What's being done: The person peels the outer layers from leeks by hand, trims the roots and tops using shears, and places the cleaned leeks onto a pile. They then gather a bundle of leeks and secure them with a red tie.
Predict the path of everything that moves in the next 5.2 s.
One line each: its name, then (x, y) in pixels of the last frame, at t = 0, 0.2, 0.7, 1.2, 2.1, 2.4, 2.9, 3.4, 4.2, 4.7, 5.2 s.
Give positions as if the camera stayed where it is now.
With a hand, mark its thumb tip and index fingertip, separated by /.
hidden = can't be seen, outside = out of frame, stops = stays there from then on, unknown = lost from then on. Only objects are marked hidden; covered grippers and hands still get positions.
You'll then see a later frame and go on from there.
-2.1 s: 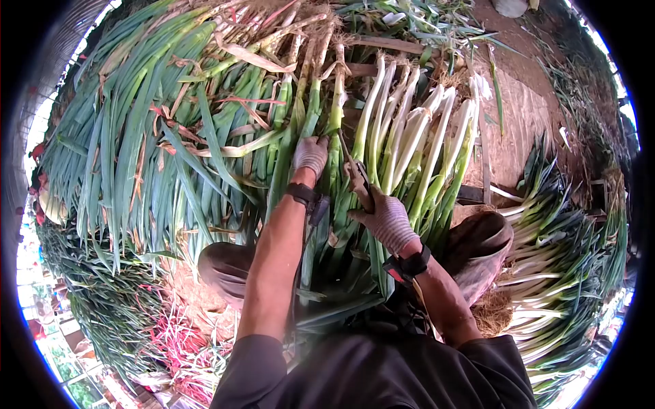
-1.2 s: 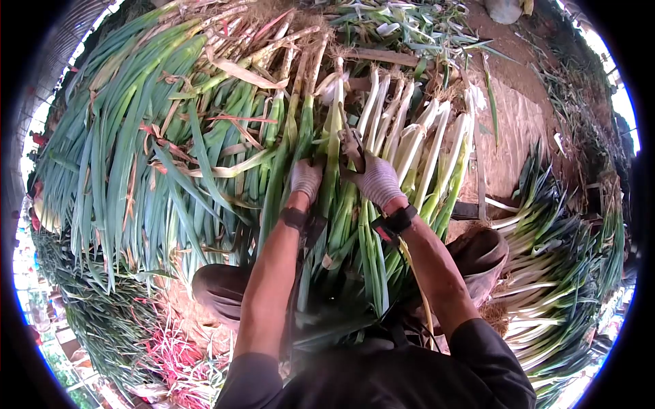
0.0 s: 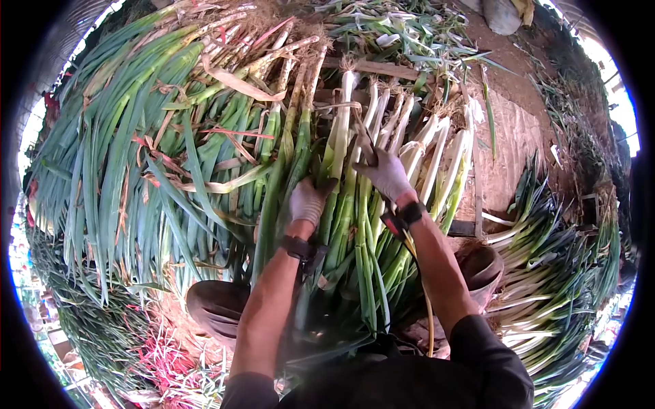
air gun peeling tool with thin nozzle: (365, 146) (373, 200) (393, 160) (354, 202) (356, 256) (346, 250) (336, 232) (343, 177) (354, 123) (372, 193) (354, 204)
leek with long white stalk: (336, 164) (339, 174) (365, 191) (340, 195) stops
leek with loose white sheath: (303, 141) (303, 141) (303, 141) (302, 145) (316, 182) (317, 184) (320, 188) (322, 183) (322, 179) (327, 189) (366, 210)
left hand: (334, 180)/(319, 181) (339, 185)/(322, 185) (369, 205)/(356, 203) (311, 187)/(299, 168) (309, 220)/(300, 204) (312, 215)/(301, 198) (309, 213)/(303, 198) (312, 215)/(304, 201) (315, 216)/(305, 199) (323, 220)/(314, 198) (368, 257)/(362, 233)
right hand: (356, 167)/(371, 164) (367, 232)/(381, 211) (383, 181)/(397, 175) (351, 235)/(362, 219) (354, 296)/(363, 269) (339, 287)/(352, 261) (329, 264)/(348, 247) (336, 203)/(354, 195) (343, 136)/(363, 135) (364, 220)/(380, 204) (352, 241)/(371, 220)

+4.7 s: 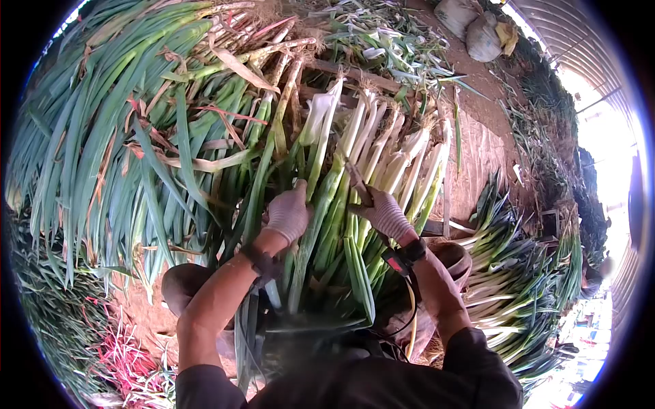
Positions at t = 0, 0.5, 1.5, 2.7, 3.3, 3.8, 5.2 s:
air gun peeling tool with thin nozzle: (358, 184) (345, 190) (342, 221) (335, 174) (327, 145) (321, 122) (329, 202)
leek with loose white sheath: (312, 179) (349, 202) (334, 200) (330, 192) stops
slender leek with torn skin: (297, 129) (297, 129) (297, 129) (308, 164) (308, 176) (309, 174) (315, 178)
left hand: (309, 208)/(301, 186) (352, 244)/(347, 221) (328, 224)/(321, 227) (314, 191)/(302, 184) (316, 200)/(310, 188) (314, 200)/(311, 195) (282, 167)/(272, 161)
right hand: (350, 208)/(363, 195) (343, 224)/(358, 207) (346, 251)/(355, 226) (337, 196)/(348, 183) (330, 164)/(336, 157) (320, 141)/(326, 133) (323, 231)/(336, 211)

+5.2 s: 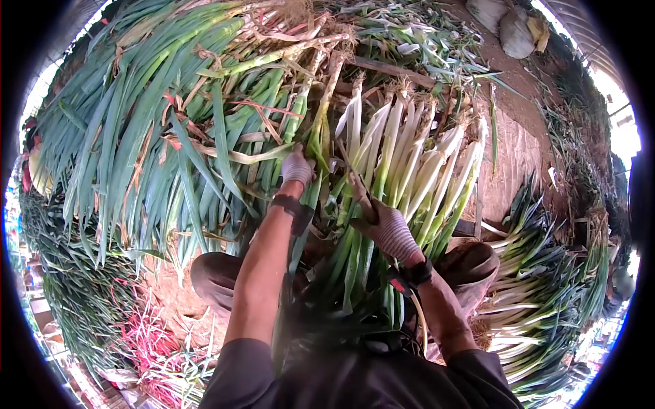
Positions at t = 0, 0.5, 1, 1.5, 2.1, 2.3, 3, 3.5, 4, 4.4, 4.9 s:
air gun peeling tool with thin nozzle: (361, 196) (355, 224) (344, 231) (342, 200) (344, 161) (345, 148) (355, 128) (379, 278) (427, 234) (433, 224) (460, 256)
thick leek with long green leaf: (312, 148) (326, 174) (318, 174) (320, 179) (322, 175) (322, 174) (324, 168) (324, 166) (333, 172) (355, 180) (331, 165)
left hand: (317, 161)/(308, 154) (332, 190)/(312, 180) (322, 191)/(305, 184) (315, 189)/(306, 182) (328, 190)/(309, 185) (326, 193)/(312, 185) (326, 185)/(312, 171) (326, 176)/(316, 165) (337, 181)/(329, 173) (362, 200)/(358, 187) (341, 189)/(337, 170)
right hand: (354, 224)/(368, 205) (345, 260)/(363, 234) (335, 264)/(352, 243) (329, 226)/(349, 216) (331, 176)/(350, 172) (330, 161)/(351, 160) (341, 143)/(359, 148) (386, 314)/(385, 283) (420, 269)/(423, 259) (423, 258)/(427, 242) (454, 281)/(454, 281)

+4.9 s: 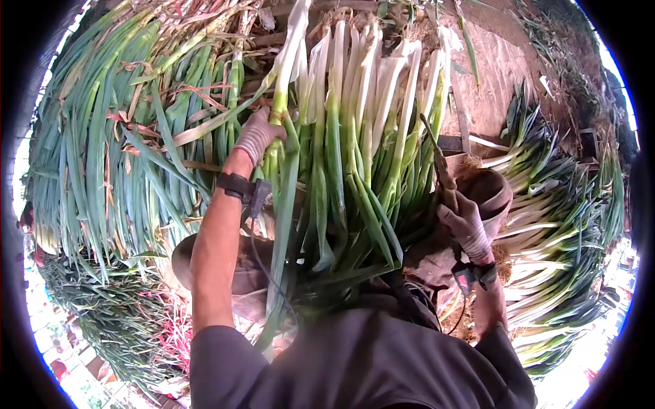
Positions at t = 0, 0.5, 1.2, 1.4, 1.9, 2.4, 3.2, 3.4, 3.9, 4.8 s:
air gun peeling tool with thin nozzle: (444, 176) (431, 231) (253, 138) (248, 135) (364, 141) (413, 256) stops
leek with loose white sheath: (318, 133) (318, 133) (318, 133) (318, 133) (318, 133) (318, 133) (316, 114) (308, 120) (285, 101) hidden
slender leek with torn skin: (269, 114) (269, 114) (269, 114) (269, 114) (269, 114) (269, 114) (269, 114) (269, 114) (279, 118) (293, 122)
thick leek with long green leaf: (277, 115) (289, 123) (307, 133) (308, 127) (297, 135) (282, 113) (245, 110) (224, 111) (208, 124) hidden
left hand: (287, 135)/(280, 117) (291, 138)/(284, 127) (312, 150)/(306, 146) (301, 152)/(300, 149) (298, 154)/(289, 137) (291, 135)/(286, 116) (255, 134)/(250, 118) (233, 134)/(230, 115) (218, 146)/(216, 127) (237, 141)/(240, 129)
right hand: (438, 206)/(441, 206) (430, 274)/(428, 245) (273, 186)/(286, 172) (245, 163)/(254, 151) (359, 172)/(366, 168) (430, 236)/(443, 206) (307, 125)/(319, 119) (298, 114)/(321, 113) (277, 90)/(290, 87) (293, 125)/(308, 113)

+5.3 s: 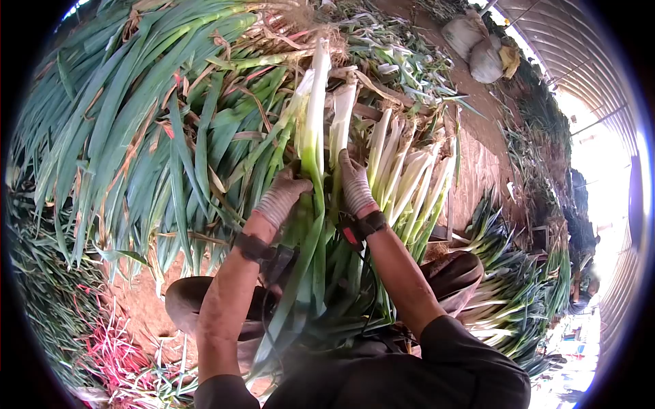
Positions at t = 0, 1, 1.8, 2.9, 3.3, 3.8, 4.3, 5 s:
bunch of peeled leeks: (312, 174) (331, 191) (339, 188) (322, 192) (328, 196) (326, 190) (321, 180) (308, 174)
pale leek with green top: hidden hidden hidden (370, 187) (366, 187) (361, 181) (342, 176) (360, 144)
left hand: (311, 182)/(312, 166) (325, 202)/(331, 175) (336, 217)/(346, 196) (316, 199)/(326, 178) (327, 200)/(331, 182) (326, 200)/(326, 179) (319, 199)/(324, 178) (305, 188)/(317, 166)
right hand: (340, 151)/(331, 159) (355, 160)/(351, 164) (366, 119)/(361, 118) (383, 188)/(385, 193) (365, 186)/(372, 190) (349, 188)/(364, 187) (332, 193)/(332, 193) (355, 153)/(362, 150)

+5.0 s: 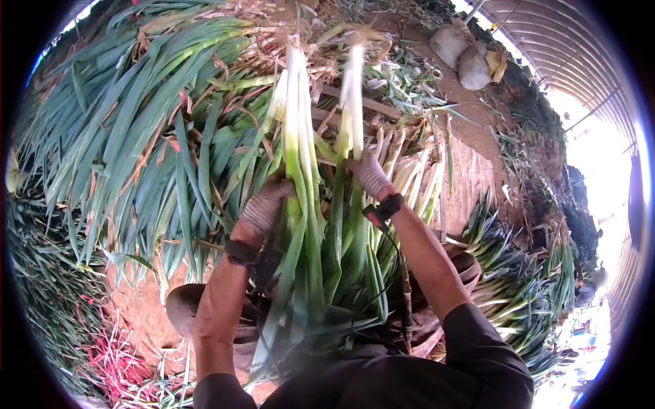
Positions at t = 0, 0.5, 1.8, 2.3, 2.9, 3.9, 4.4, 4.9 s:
bunch of peeled leeks: (300, 179) (320, 180) (486, 108) (449, 255) (466, 276) (477, 302) (475, 314) (487, 302)
strip of leek skin: hidden hidden hidden (393, 143) (342, 125) hidden hidden hidden
leek skin with wilted leaf: hidden hidden hidden hidden hidden (442, 181) (394, 138) hidden
left hand: (297, 190)/(308, 172) (316, 196)/(319, 174) (386, 185)/(378, 157) (406, 177)/(394, 151) (382, 163)/(359, 151) (450, 210)/(447, 201) (406, 62)/(391, 69) (405, 245)/(415, 223)
right hand: (344, 162)/(351, 159) (324, 157)/(331, 151) (489, 129)/(467, 79) (447, 271)/(446, 246) (461, 288)/(465, 267) (464, 323)/(475, 285) (464, 332)/(474, 297) (476, 316)/(489, 279)

